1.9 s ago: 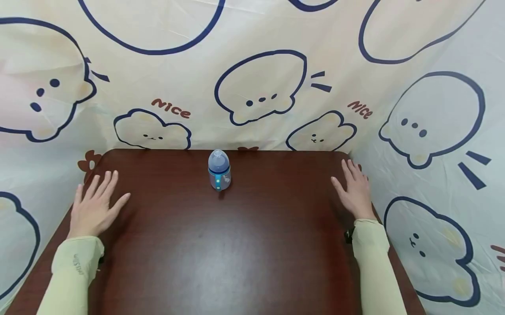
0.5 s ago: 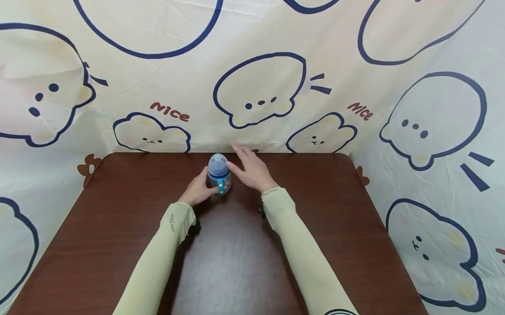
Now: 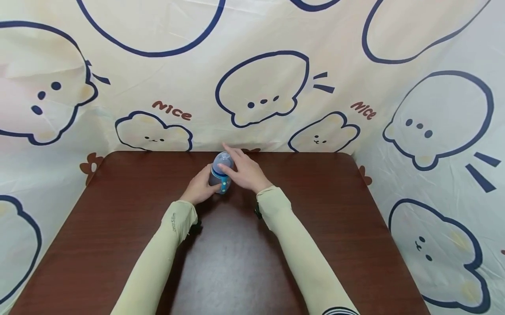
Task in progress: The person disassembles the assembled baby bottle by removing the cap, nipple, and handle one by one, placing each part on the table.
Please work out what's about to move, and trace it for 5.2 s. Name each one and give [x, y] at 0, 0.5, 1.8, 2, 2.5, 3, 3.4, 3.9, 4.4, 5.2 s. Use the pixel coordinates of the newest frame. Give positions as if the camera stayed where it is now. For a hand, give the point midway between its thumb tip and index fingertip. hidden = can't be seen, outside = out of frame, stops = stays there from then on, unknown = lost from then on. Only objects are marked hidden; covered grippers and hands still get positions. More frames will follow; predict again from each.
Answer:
baby bottle with handles: [219, 180] [221, 178] [229, 177] [230, 177] [234, 177] [236, 177] stops
clear plastic bottle cap: [223, 162] [230, 165] [243, 165] [245, 166] [250, 166] [254, 167] [255, 167] [255, 169] stops
left hand: [215, 174] [219, 175] [228, 176] [229, 176] [232, 177] [234, 177] stops
right hand: [216, 155] [219, 157] [234, 161] [235, 162] [241, 163] [242, 164] [243, 163] [243, 164] stops

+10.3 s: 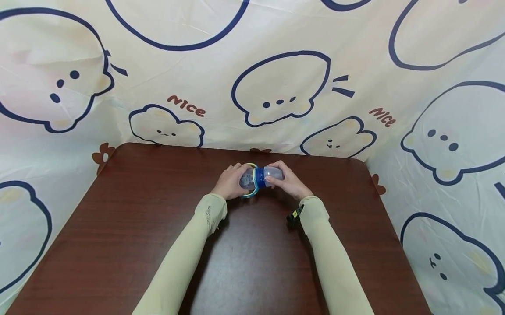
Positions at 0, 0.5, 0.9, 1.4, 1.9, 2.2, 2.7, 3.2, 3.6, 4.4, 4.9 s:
clear plastic bottle cap: [274, 175] [277, 174] [281, 174] [287, 174] [293, 176] [297, 177] [304, 178] [309, 178] [312, 175] stops
right hand: [262, 172] [266, 170] [271, 171] [276, 170] [283, 172] [288, 173] [294, 174] [300, 174] [302, 172] stops

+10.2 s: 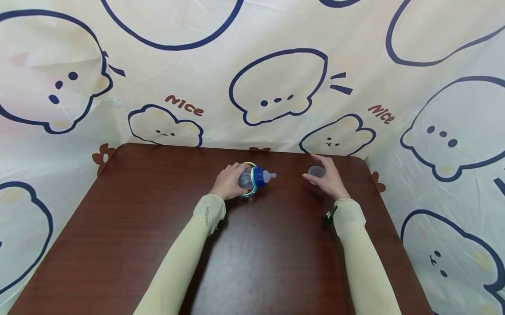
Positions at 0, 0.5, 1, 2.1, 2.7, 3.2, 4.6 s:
right hand: [303, 165] [273, 167] [254, 171] [252, 173] [253, 174] stops

